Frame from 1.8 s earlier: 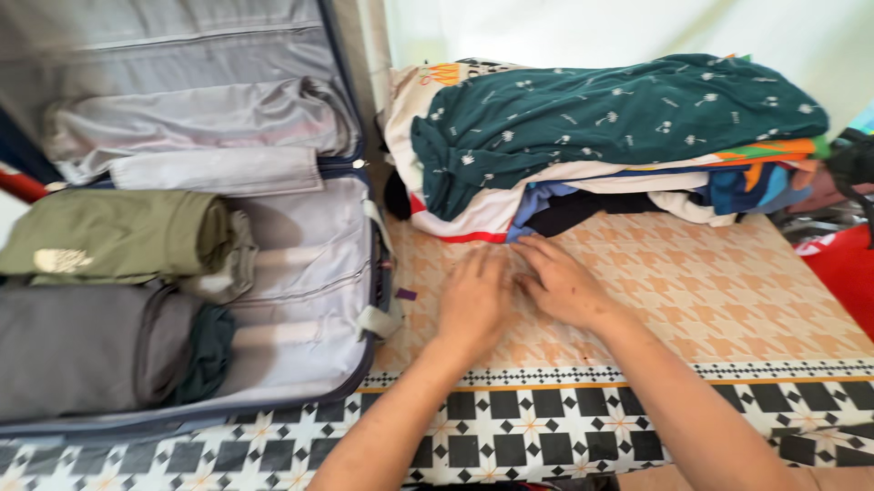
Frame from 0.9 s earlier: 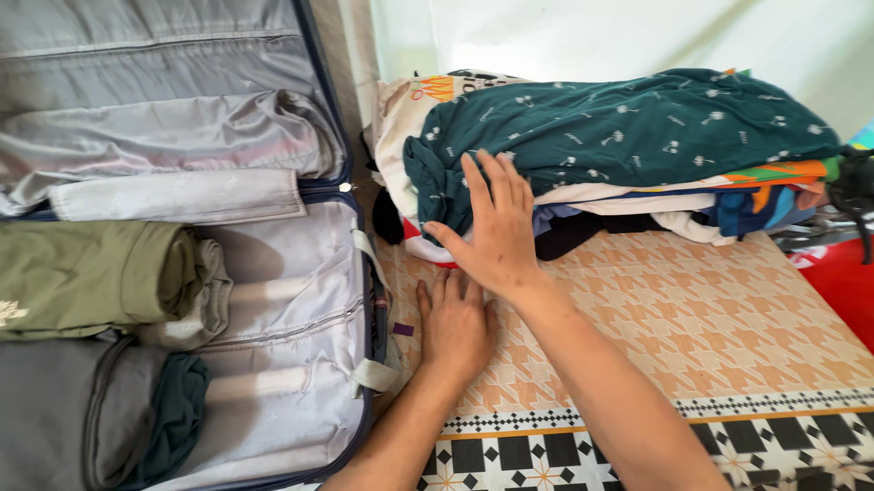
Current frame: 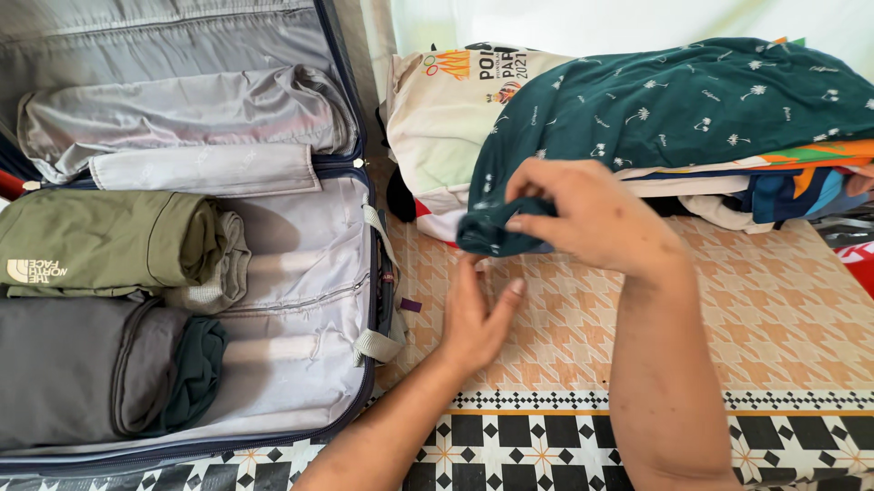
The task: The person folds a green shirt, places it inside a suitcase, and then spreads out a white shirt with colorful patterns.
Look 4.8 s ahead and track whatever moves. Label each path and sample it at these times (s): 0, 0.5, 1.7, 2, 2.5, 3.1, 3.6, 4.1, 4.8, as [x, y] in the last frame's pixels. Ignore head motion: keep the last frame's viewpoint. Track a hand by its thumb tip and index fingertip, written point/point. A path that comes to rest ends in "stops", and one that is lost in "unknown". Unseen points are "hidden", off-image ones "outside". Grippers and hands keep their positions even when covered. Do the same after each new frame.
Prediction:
dark green palm-print T-shirt: [655, 112] [658, 114] [657, 133] [652, 132] [672, 139] [577, 324] [554, 428] [582, 400] [558, 181]
left hand: [519, 282]/[488, 247] [490, 262]/[457, 236] [521, 295]/[459, 227] [498, 275]/[456, 222] [510, 285]/[523, 252] [211, 304]/[222, 284] [175, 388]/[222, 371] [251, 257]/[263, 272] [407, 143]/[392, 118]
right hand: [512, 221]/[518, 191] [547, 217]/[537, 202] [588, 276]/[573, 269] [560, 286]/[562, 263] [618, 278]/[609, 254] outside outside outside [771, 131]/[836, 84]

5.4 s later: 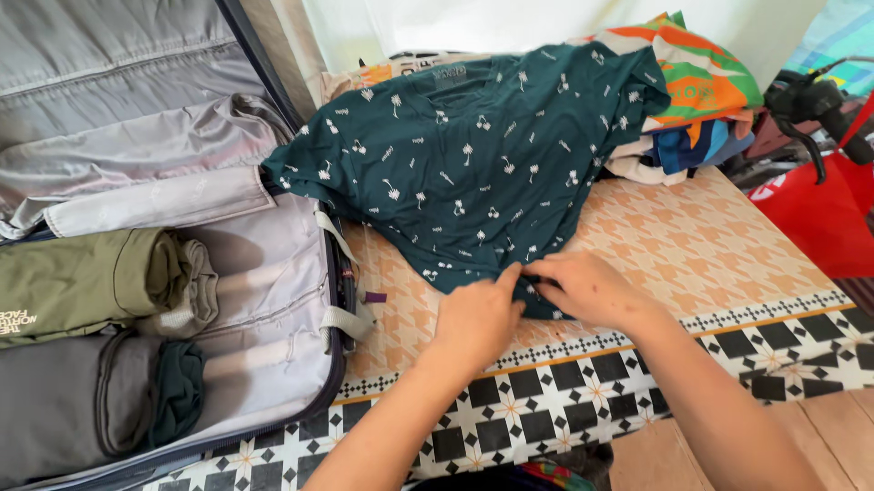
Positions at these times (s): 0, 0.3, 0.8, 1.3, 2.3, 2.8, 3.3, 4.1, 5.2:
dark green palm-print T-shirt: [478, 170] [471, 168] [477, 196] [496, 265] [509, 277] [506, 261] [505, 246] [503, 215] [517, 195]
left hand: [519, 314]/[511, 274] [445, 292]/[441, 281] [440, 320]/[404, 282] [386, 417]/[399, 385] [427, 429]/[416, 375] [475, 258]/[437, 222] [470, 267]/[431, 226] [497, 269]/[473, 226] [483, 250]/[454, 213]
right hand: [539, 288]/[520, 268] [586, 245]/[580, 233] [567, 299]/[593, 238] [687, 343]/[668, 289] [713, 417]/[715, 330] [594, 175]/[601, 170] [624, 174]/[624, 178] [625, 83]/[652, 65] [667, 67]/[649, 65]

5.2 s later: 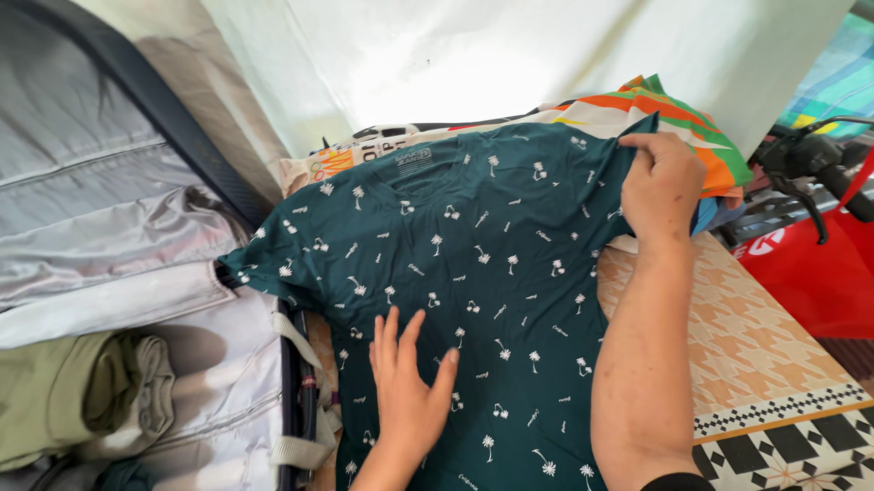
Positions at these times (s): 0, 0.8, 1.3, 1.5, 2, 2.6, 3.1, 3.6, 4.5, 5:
dark green palm-print T-shirt: [485, 300] [441, 329] [436, 324] [431, 332] [449, 334] [431, 339] [428, 338] [426, 338] [437, 333] [451, 333]
left hand: [453, 355]/[419, 314] [230, 278]/[218, 277] [246, 258]/[244, 256] [255, 225]/[254, 230] [375, 247]/[313, 233] [388, 269]/[377, 270] [394, 270]/[392, 261] [394, 272]/[396, 257] [423, 286]/[396, 252] [416, 294]/[399, 259]
right hand: [643, 150]/[623, 147] [530, 167]/[545, 120] [507, 175]/[516, 145] [517, 163]/[519, 147] [480, 202]/[455, 182] [415, 255]/[403, 249] [412, 283]/[406, 271] [407, 277]/[400, 266] [423, 236]/[411, 227] [456, 189]/[449, 179]

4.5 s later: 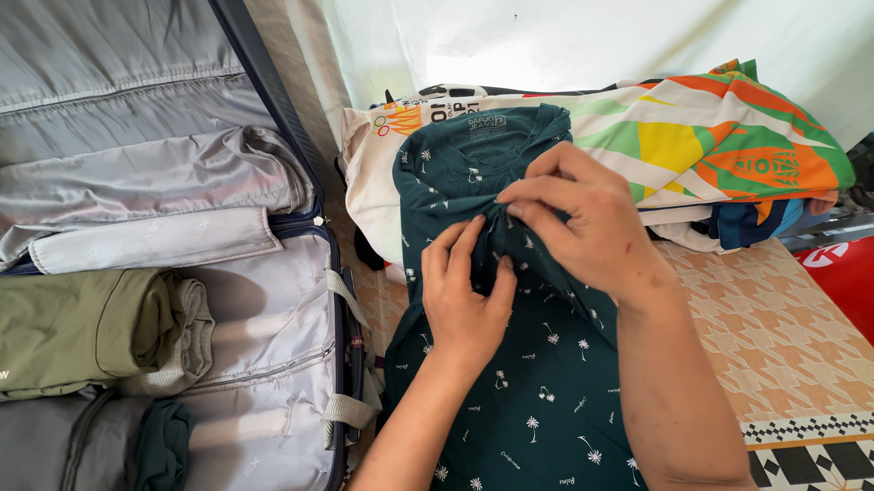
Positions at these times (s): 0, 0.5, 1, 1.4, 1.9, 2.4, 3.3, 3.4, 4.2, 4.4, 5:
dark green palm-print T-shirt: [526, 314] [538, 315] [539, 317] [549, 317] [559, 323] [551, 328] [496, 442] [494, 455] [521, 423] [517, 421] [514, 426]
left hand: [501, 261]/[480, 222] [489, 269]/[481, 230] [512, 263]/[507, 252] [518, 272]/[515, 264] [542, 279]/[521, 258] [521, 278]/[506, 279] [443, 394]/[397, 358] [440, 386]/[414, 360] [431, 425]/[429, 412] [438, 438]/[429, 427] [422, 434]/[415, 423]
right hand: [516, 208]/[506, 196] [562, 160]/[557, 147] [572, 154]/[568, 139] [580, 156]/[575, 143] [554, 188]/[549, 173] [564, 166]/[559, 152] [444, 353]/[434, 345] [439, 381]/[431, 369] [481, 323]/[470, 313] [490, 338]/[482, 330] [478, 308]/[463, 296]

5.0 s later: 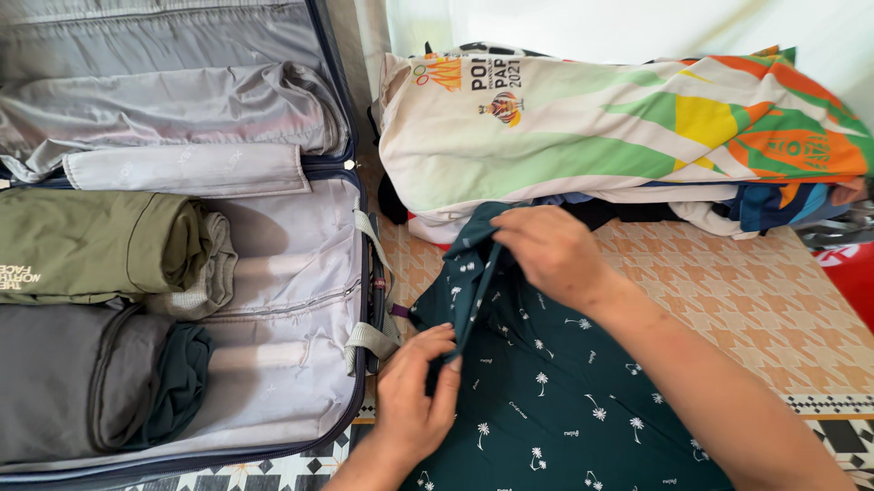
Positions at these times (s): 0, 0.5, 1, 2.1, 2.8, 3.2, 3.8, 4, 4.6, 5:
dark green palm-print T-shirt: [539, 355] [613, 372] [632, 389] [622, 388] [643, 367] [643, 381] [670, 371] [687, 372] [709, 376] [690, 362]
left hand: [453, 357]/[448, 345] [542, 327]/[538, 316] [600, 298]/[594, 290] [567, 339]/[567, 328] [637, 188]/[633, 170] [602, 168]/[597, 157] [695, 230]/[687, 224] [723, 228]/[713, 226] [801, 339]/[801, 298] [736, 317]/[703, 295]
right hand: [510, 251]/[497, 238] [749, 269]/[759, 256] [725, 332]/[726, 319] [670, 318]/[661, 306] [759, 274]/[750, 262] [706, 371]/[736, 362] [848, 387]/[861, 376] outside [795, 360]/[839, 330] [755, 363]/[815, 325]

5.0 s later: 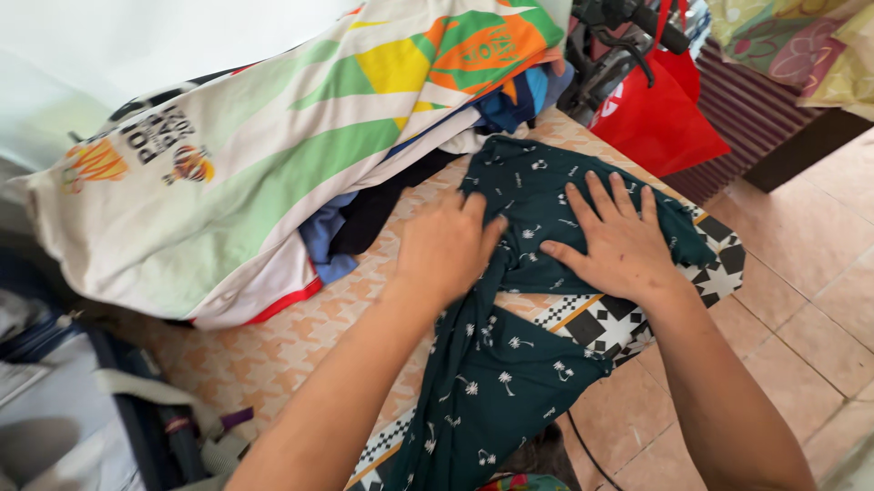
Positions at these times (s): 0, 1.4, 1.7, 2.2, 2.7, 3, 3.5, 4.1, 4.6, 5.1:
dark green palm-print T-shirt: [498, 280] [509, 250] [487, 254] [493, 261] [464, 291] [431, 311] [405, 321] [385, 338] [399, 331] [407, 326]
left hand: [501, 226]/[473, 218] [446, 378]/[409, 385] [289, 384]/[285, 348] [277, 392]/[276, 354] [319, 440]/[275, 400] [299, 458]/[191, 439] [282, 457]/[180, 438] [254, 473]/[236, 466] [270, 468]/[232, 448] outside/[295, 484]
right hand: [545, 247]/[573, 186] [547, 235]/[570, 180] [544, 234]/[567, 178] [556, 234]/[565, 175] [496, 268]/[490, 198] [295, 406]/[264, 382] [275, 409]/[259, 410] [256, 459]/[231, 432] [268, 426]/[270, 407] [282, 427]/[242, 415]

